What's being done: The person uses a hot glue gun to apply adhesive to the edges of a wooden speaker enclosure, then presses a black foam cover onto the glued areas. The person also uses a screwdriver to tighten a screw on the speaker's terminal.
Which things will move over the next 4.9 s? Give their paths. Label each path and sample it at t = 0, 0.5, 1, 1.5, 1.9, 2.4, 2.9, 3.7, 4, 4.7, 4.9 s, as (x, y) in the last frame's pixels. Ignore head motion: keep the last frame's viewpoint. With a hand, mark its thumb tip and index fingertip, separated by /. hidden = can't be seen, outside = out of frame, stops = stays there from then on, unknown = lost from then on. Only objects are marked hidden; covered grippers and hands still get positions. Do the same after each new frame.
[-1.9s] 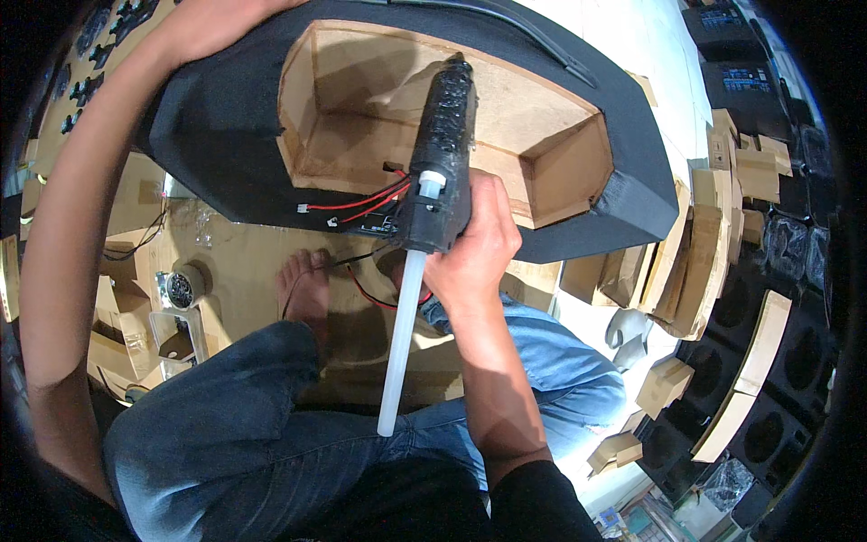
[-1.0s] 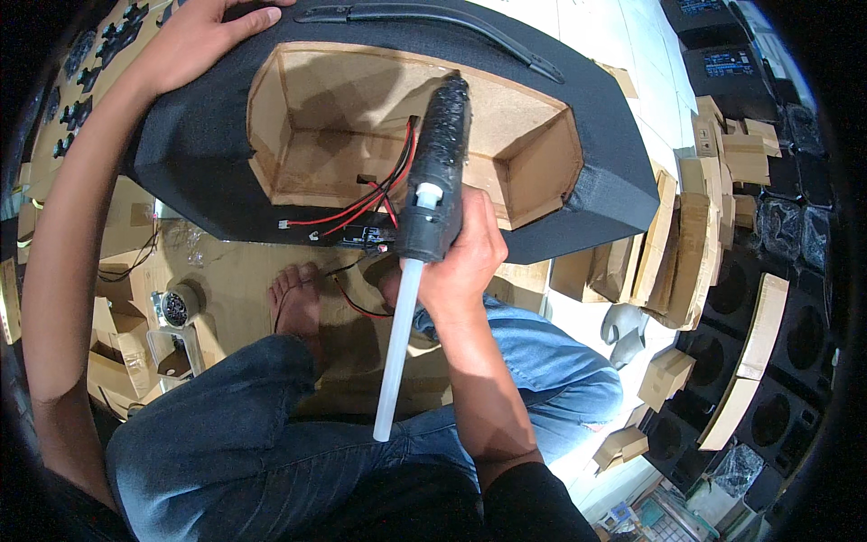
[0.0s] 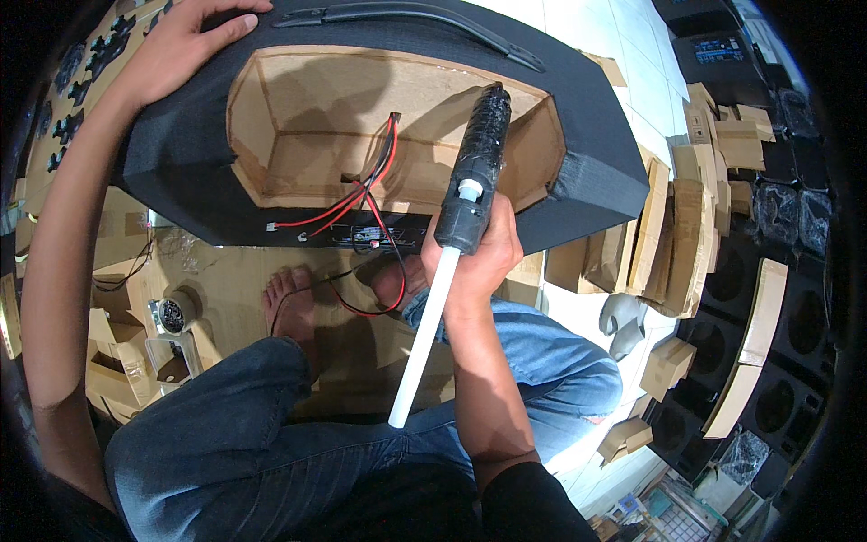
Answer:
black hot glue gun: (475, 176) (498, 178) (501, 176) (493, 174) (501, 175) (484, 182) (467, 180) (423, 180) (391, 179) (383, 166) (383, 166)
black wooden speaker enclosure: (382, 135) (386, 133) (389, 127) (388, 125) (388, 124) (388, 124) (386, 125) (377, 128) (369, 129) (346, 130) (345, 131)
right hand: (444, 206)/(470, 196) (466, 207)/(487, 201) (469, 202)/(490, 199) (465, 200)/(487, 195) (469, 201)/(493, 194) (455, 212)/(485, 194) (443, 213)/(470, 195) (394, 221)/(434, 187) (397, 226)/(414, 177) (383, 209)/(410, 158) (384, 209)/(407, 161)

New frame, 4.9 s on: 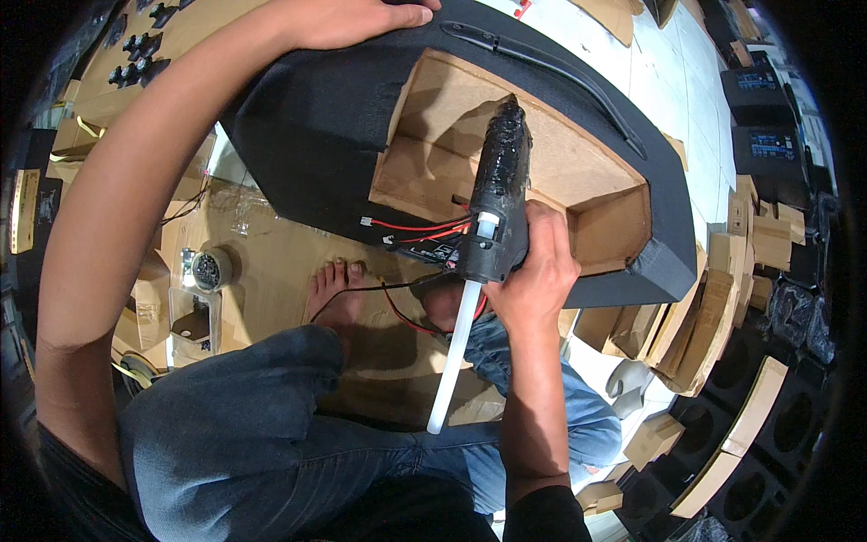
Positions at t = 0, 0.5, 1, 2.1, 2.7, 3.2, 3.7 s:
black hot glue gun: (496, 201) (491, 197) (482, 192) (447, 172) (438, 176) (481, 255) (530, 285)
black wooden speaker enclosure: (470, 156) (469, 155) (468, 155) (476, 154) (481, 155) (489, 165) (489, 175)
left hand: (423, 15)/(424, 1) (427, 14)/(428, 2) (425, 14)/(426, 2) (426, 13)/(427, 3) (425, 14)/(427, 1) (419, 13)/(428, 2) (401, 8)/outside
right hand: (484, 239)/(521, 203) (482, 237)/(515, 203) (474, 234)/(506, 200) (467, 224)/(478, 177) (466, 223)/(470, 172) (496, 304)/(511, 242) (465, 353)/(485, 284)

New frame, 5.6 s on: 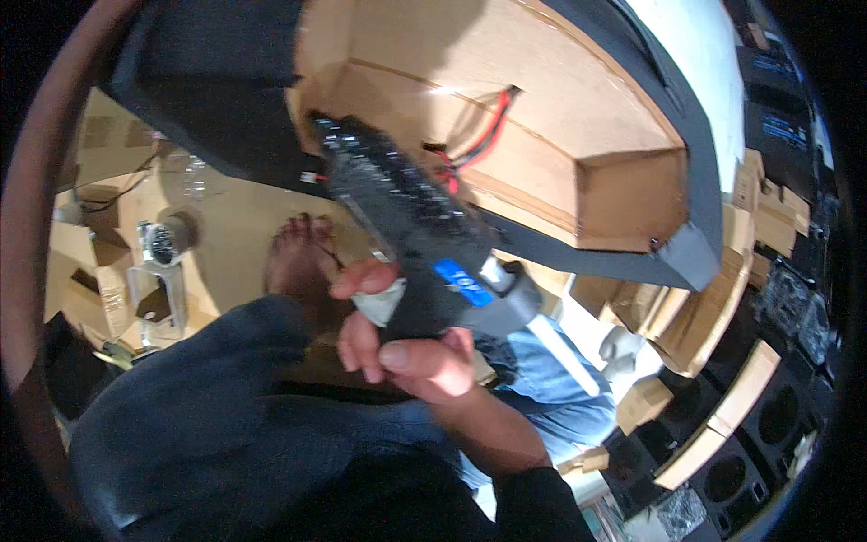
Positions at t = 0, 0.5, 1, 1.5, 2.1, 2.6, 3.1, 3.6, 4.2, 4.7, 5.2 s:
black hot glue gun: (420, 237) (408, 200) (390, 202) (385, 200) (375, 229) (375, 234) (501, 335) (560, 305) (557, 296) (538, 299) (515, 309)
black wooden speaker enclosure: (433, 115) (429, 114) (429, 112) (427, 109) (433, 106) (441, 99) (452, 108) (463, 104) (460, 101) (459, 97) (463, 105)
right hand: (388, 359)/(359, 271) (388, 327)/(345, 245) (368, 317)/(338, 263) (366, 326)/(338, 264) (356, 349)/(319, 261) (341, 332)/(325, 258) (450, 368)/(514, 328) (505, 345)/(566, 314) (509, 342)/(562, 308) (492, 342)/(550, 309) (465, 343)/(515, 317)

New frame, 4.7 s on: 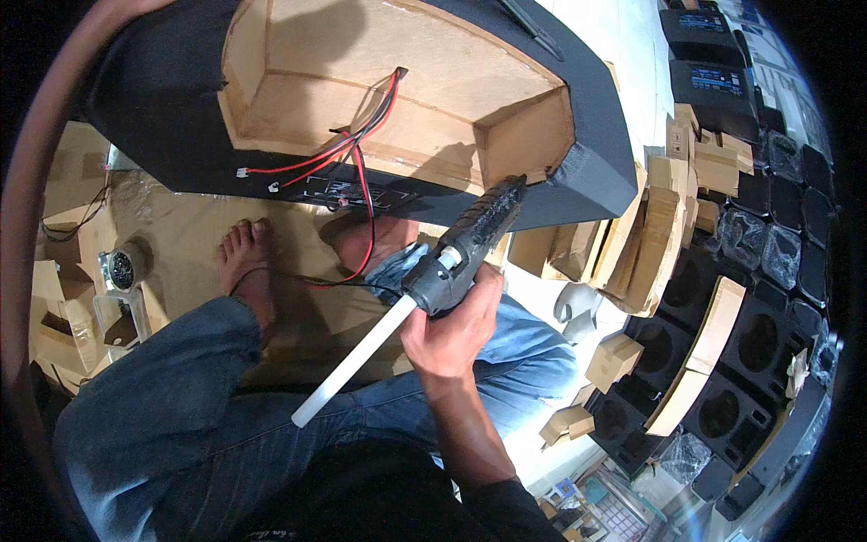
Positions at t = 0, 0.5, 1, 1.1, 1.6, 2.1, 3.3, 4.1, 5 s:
black hot glue gun: (461, 251) (442, 262) (350, 284) (328, 265) hidden hidden hidden (65, 320) hidden
black wooden speaker enclosure: (373, 92) (378, 99) (383, 84) (379, 83) (379, 83) (379, 83) (379, 83) (379, 83) (382, 77)
left hand: outside outside outside (139, 123)/(155, 91) unknown
right hand: (426, 298)/(473, 257) (401, 304)/(443, 271) (337, 362)/(374, 319) (327, 375)/(366, 309) unknown

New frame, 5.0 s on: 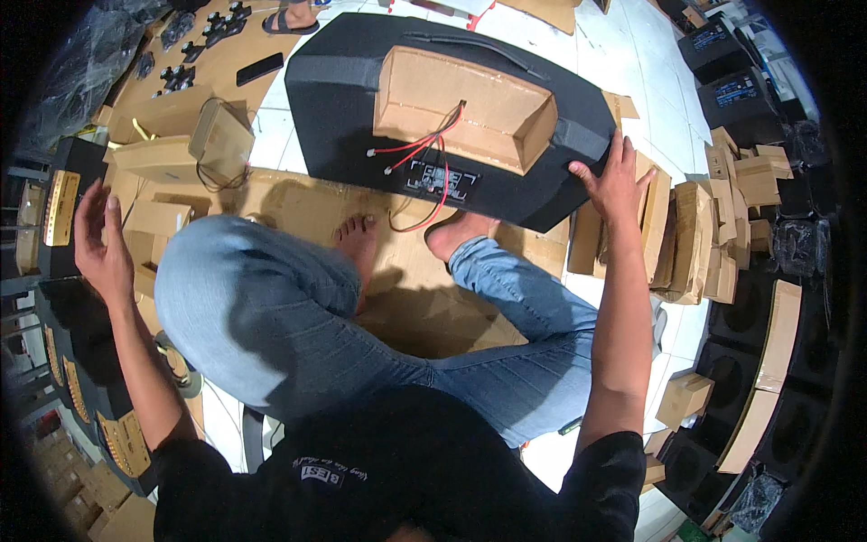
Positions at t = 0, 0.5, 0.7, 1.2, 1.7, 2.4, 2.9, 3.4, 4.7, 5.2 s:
black wooden speaker enclosure: (454, 119) (442, 142) stops
left hand: (109, 200)/(98, 183) (208, 223)/(203, 198) (233, 216)/(231, 188) (291, 260)/(284, 252) (319, 267)/(315, 246) (297, 283)/(295, 252) (306, 240)/(306, 222) (396, 217)/(394, 221) (408, 176)/(409, 169) (434, 242)/(437, 224)
right hand: (570, 164)/(618, 131) (544, 224)/(600, 187) (550, 224)/(607, 193) (445, 283)/(464, 243) (419, 195)/(432, 169) (445, 262)/(445, 251) (436, 300)/(443, 289) (436, 350)/(439, 336) (427, 423)/(428, 405) (467, 379)/(474, 366)

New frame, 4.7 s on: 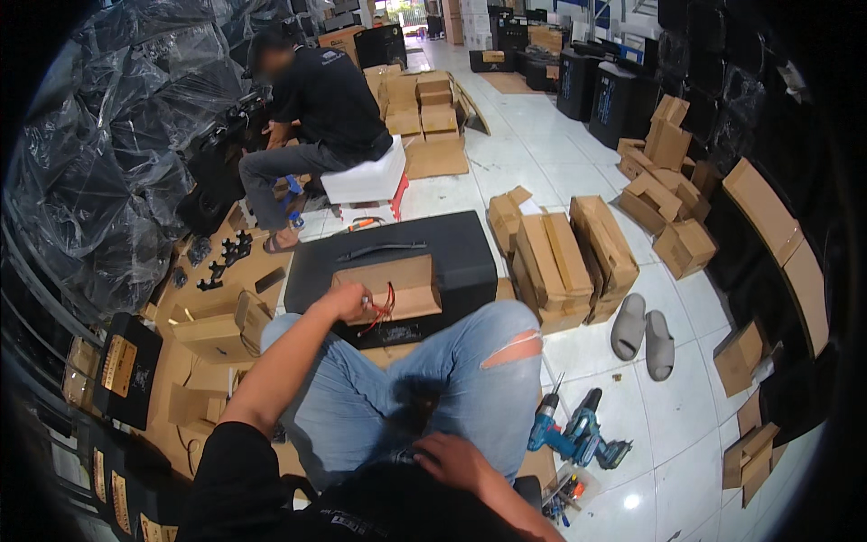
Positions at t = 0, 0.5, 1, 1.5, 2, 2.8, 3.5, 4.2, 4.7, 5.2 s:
long open cardboard box: (224, 329) (224, 329) (224, 329) (224, 334) (240, 334) (258, 348) stops
small black foam piece: hidden hidden hidden hidden (249, 328) hidden hidden (274, 323) (295, 329) (306, 341)
left hand: (366, 307)/(368, 304) (401, 346)/(403, 337) (281, 363)/(272, 351) (231, 318)/(223, 334) (246, 351)/(234, 351) (277, 348)/(272, 347) (245, 319)/(237, 311) (279, 323)/(274, 314) (304, 332)/(297, 322) (309, 344)/(302, 332)
right hand: (418, 457)/(417, 445) (447, 421)/(448, 409) (486, 406)/(489, 383) (482, 386)/(489, 370) (489, 386)/(485, 370) (481, 381)/(488, 365) (499, 396)/(501, 377) (553, 392)/(562, 378) (569, 477)/(571, 480) (503, 466)/(514, 471)

